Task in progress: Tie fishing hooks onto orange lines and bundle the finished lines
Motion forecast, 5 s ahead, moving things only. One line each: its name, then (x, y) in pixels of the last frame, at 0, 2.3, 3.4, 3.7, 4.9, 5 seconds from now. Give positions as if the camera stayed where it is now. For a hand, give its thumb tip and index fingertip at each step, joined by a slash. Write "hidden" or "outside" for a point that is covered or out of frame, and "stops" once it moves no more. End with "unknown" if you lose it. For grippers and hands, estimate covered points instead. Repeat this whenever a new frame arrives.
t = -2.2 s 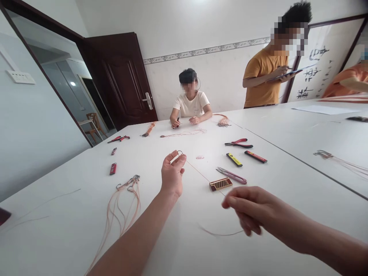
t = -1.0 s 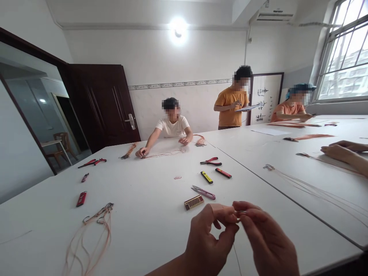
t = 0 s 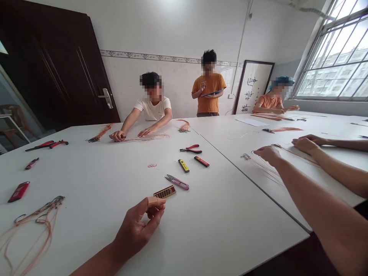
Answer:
fishing hook with orange line: hidden hidden (50, 121) (127, 134) (160, 189) (160, 188)
left hand: (160, 213)/(164, 206) (24, 200)/(23, 198) (61, 123)/(52, 111) (127, 134)/(122, 122) (157, 189)/(154, 178) (156, 188)/(153, 181)

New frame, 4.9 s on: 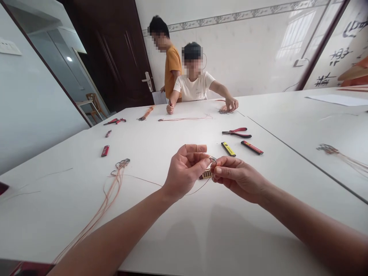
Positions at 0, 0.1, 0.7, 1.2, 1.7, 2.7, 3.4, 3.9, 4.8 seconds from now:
gold and dark red lighter: (206, 174) (206, 174) (207, 173) (208, 173) (216, 164) (223, 164) (221, 165) stops
fishing hook with orange line: (212, 162) (211, 161) (208, 159) (200, 155) (203, 156) (208, 162) stops
left hand: (209, 161)/(206, 150) (207, 161)/(204, 153) (213, 167)/(204, 154) (202, 160)/(195, 151) (203, 161)/(197, 153) (208, 166)/(201, 158) stops
right hand: (215, 170)/(217, 169) (214, 170)/(216, 169) (212, 164)/(214, 168) (211, 173)/(204, 169) (217, 163)/(210, 165) (212, 166)/(216, 173) (212, 169)/(217, 174) stops

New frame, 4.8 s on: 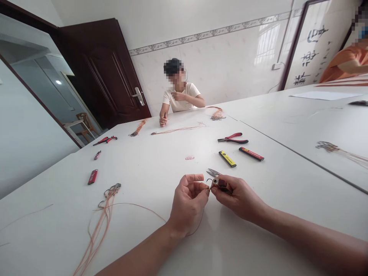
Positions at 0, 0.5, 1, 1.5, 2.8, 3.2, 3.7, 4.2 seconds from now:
gold and dark red lighter: (222, 185) (221, 185) (220, 185) (221, 183) (223, 191) stops
right hand: (215, 189)/(223, 195) (217, 190)/(224, 195) (215, 189)/(223, 194) (213, 188)/(219, 195) (218, 179)/(223, 200) stops

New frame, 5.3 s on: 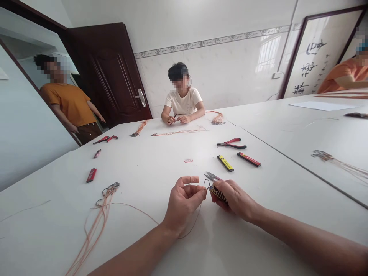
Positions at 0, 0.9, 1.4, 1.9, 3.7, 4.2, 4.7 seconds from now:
fishing hook with orange line: (207, 184) (205, 184) (208, 197) (209, 194) outside hidden hidden
left hand: (205, 189)/(198, 181) (203, 190)/(197, 181) (212, 205)/(204, 191) (211, 203)/(203, 190) (210, 200)/(213, 194) (210, 201)/(213, 197) (198, 193)/(202, 182)
right hand: (216, 184)/(219, 203) (210, 196)/(220, 198) unknown

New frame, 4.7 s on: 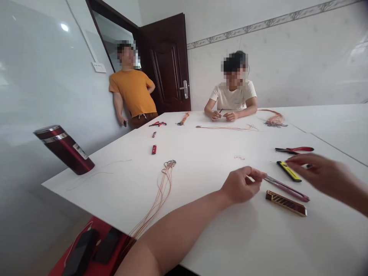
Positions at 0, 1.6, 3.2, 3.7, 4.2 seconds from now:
fishing hook with orange line: hidden hidden (264, 186) (274, 177) (288, 163)
left hand: (260, 183)/(265, 175) (174, 150)/(173, 148) (265, 187)/(267, 175) (169, 161)/(167, 158) (292, 173)/(293, 163)
right hand: (281, 168)/(280, 168) (261, 195)/(257, 194) unknown

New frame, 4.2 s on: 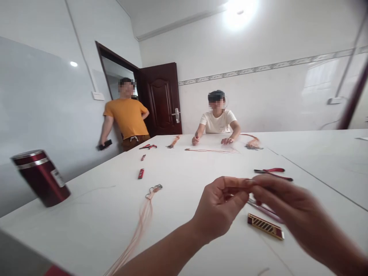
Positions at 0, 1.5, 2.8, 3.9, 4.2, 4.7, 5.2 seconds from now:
gold and dark red lighter: (266, 226) hidden (262, 219) (259, 211) (259, 211) (259, 209) (254, 204)
fishing hook with orange line: (251, 186) (242, 198) (231, 193) (238, 202) (238, 202) (242, 201) (234, 193)
left hand: (250, 195)/(252, 186) (240, 202)/(234, 196) (230, 196)/(226, 191) (237, 204)/(230, 198) (237, 205)/(231, 200) (241, 205)/(234, 195) (233, 197)/(227, 190)
right hand: (259, 195)/(253, 187) (243, 204)/(242, 209) (263, 223)/(261, 225) (240, 207)/(240, 213) (241, 208)/(241, 214) (245, 206)/(246, 211) (244, 207)/(244, 206)

